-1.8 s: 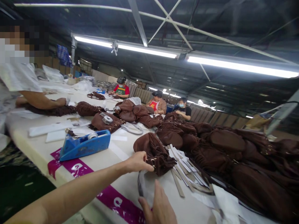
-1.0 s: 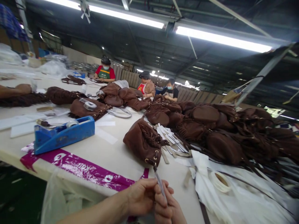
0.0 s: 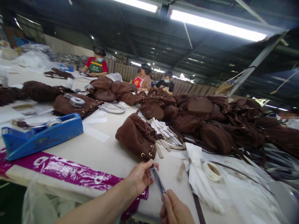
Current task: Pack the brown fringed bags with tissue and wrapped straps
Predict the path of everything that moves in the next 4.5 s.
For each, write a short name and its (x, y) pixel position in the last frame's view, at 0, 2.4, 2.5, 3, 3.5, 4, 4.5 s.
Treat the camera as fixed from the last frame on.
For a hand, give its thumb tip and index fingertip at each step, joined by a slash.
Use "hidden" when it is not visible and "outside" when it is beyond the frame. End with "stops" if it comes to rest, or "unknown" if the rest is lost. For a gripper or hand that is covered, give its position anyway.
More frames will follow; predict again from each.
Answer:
brown fringed bag: (137, 137) hidden (121, 114) stops
tissue-wrapped bag strap: (158, 182) (145, 195) (142, 194) (116, 164) (111, 165) (118, 152) (115, 152)
right hand: (161, 191)/(162, 205) outside (183, 201)/(195, 217) (158, 164)/(161, 166) (156, 162)/(154, 164) (166, 161)/(163, 174) (159, 164)/(153, 168)

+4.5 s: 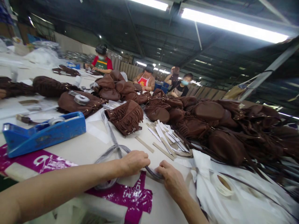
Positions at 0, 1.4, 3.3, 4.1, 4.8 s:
tissue-wrapped bag strap: (117, 155) (121, 153) (126, 156) (127, 160) (132, 163)
left hand: (141, 165)/(143, 167) (150, 175)/(152, 177) (156, 198)/(173, 184) (157, 191)/(161, 188) (166, 193)/(166, 187)
right hand: (164, 172)/(157, 176) (163, 178)/(157, 181) (160, 193)/(158, 197) (166, 194)/(164, 199) (168, 193)/(168, 199)

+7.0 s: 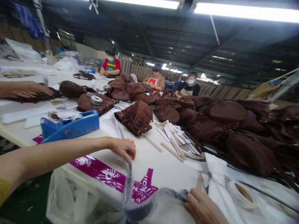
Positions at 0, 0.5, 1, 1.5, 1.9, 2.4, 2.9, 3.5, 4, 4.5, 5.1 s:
tissue-wrapped bag strap: (140, 208) (162, 191) (171, 190) (177, 196) (183, 183) (173, 192) (142, 174) (177, 181) (177, 184) (177, 184) (177, 198)
left hand: (133, 162)/(131, 160) (151, 182)/(151, 172) (164, 184)/(168, 183) (171, 193)/(174, 191) (176, 190)/(176, 188) (165, 188)/(172, 184) (171, 194)/(175, 191) (176, 194)/(177, 193) (175, 196)/(178, 193) (176, 199)/(178, 194) (171, 201)/(174, 193)
right hand: (186, 202)/(188, 205) (175, 192)/(178, 197) (176, 197)/(174, 199) unknown

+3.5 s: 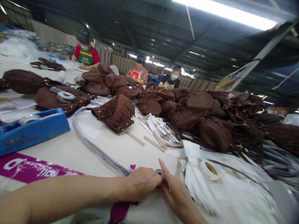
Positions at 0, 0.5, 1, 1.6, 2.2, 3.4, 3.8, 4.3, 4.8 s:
tissue-wrapped bag strap: (158, 174) (158, 177) (158, 177) (158, 190) (155, 175) (157, 169) (158, 178) (158, 176) (156, 171)
left hand: (156, 187)/(158, 185) (156, 190)/(159, 185) (156, 192)/(159, 187) (152, 195)/(155, 187) (147, 180)/(149, 178) (154, 181)/(156, 180) (153, 181)/(155, 179) (152, 182)/(152, 180) (150, 178)/(151, 178)
right hand: (164, 188)/(160, 161) (165, 190)/(162, 162) (166, 191)/(162, 164) (164, 197)/(155, 169) (162, 181)/(159, 185) (164, 184)/(156, 181) (164, 188)/(160, 189) (164, 187)/(158, 187) (161, 184)/(153, 181)

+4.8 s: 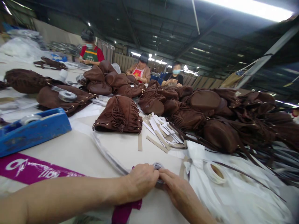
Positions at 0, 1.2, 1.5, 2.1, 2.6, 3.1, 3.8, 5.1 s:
brown fringed bag: (120, 114) (120, 117) (120, 119) (119, 120) (119, 121) (119, 121) (120, 123) (120, 130)
tissue-wrapped bag strap: (158, 172) (153, 179) (150, 173) (149, 177) (145, 172) (140, 163) (137, 167) (135, 159)
left hand: (152, 180)/(153, 180) (145, 184)/(148, 180) (145, 187)/(146, 182) (144, 189)/(150, 178) (141, 184)/(142, 178) (136, 179)/(138, 174) (128, 175)/(131, 171) (132, 171)/(129, 171)

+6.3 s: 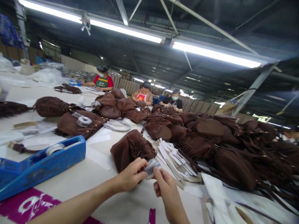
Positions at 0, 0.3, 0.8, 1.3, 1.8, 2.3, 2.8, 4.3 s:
brown fringed bag: (132, 150) (132, 151) (133, 148) (129, 147) (129, 148) (125, 149) (125, 150) (132, 151)
tissue-wrapped bag strap: (151, 168) (154, 173) (143, 158) (134, 151) (136, 153) (140, 160) (140, 162) (144, 164)
cardboard strip: hidden hidden hidden hidden (151, 174) (159, 180) (147, 173) (148, 173)
left hand: (146, 174)/(146, 174) (148, 183)/(148, 184) (141, 163)/(141, 162) (136, 151)/(139, 151) (134, 151)/(133, 153) (136, 160)/(137, 160) (139, 164)/(139, 164) (141, 162)/(144, 161)
right hand: (157, 167)/(154, 175) (159, 174)/(161, 170) (144, 157)/(151, 151) (133, 146)/(136, 139) (151, 170)/(154, 165) (156, 182)/(159, 189) (150, 176)/(152, 190) (150, 176)/(149, 187)

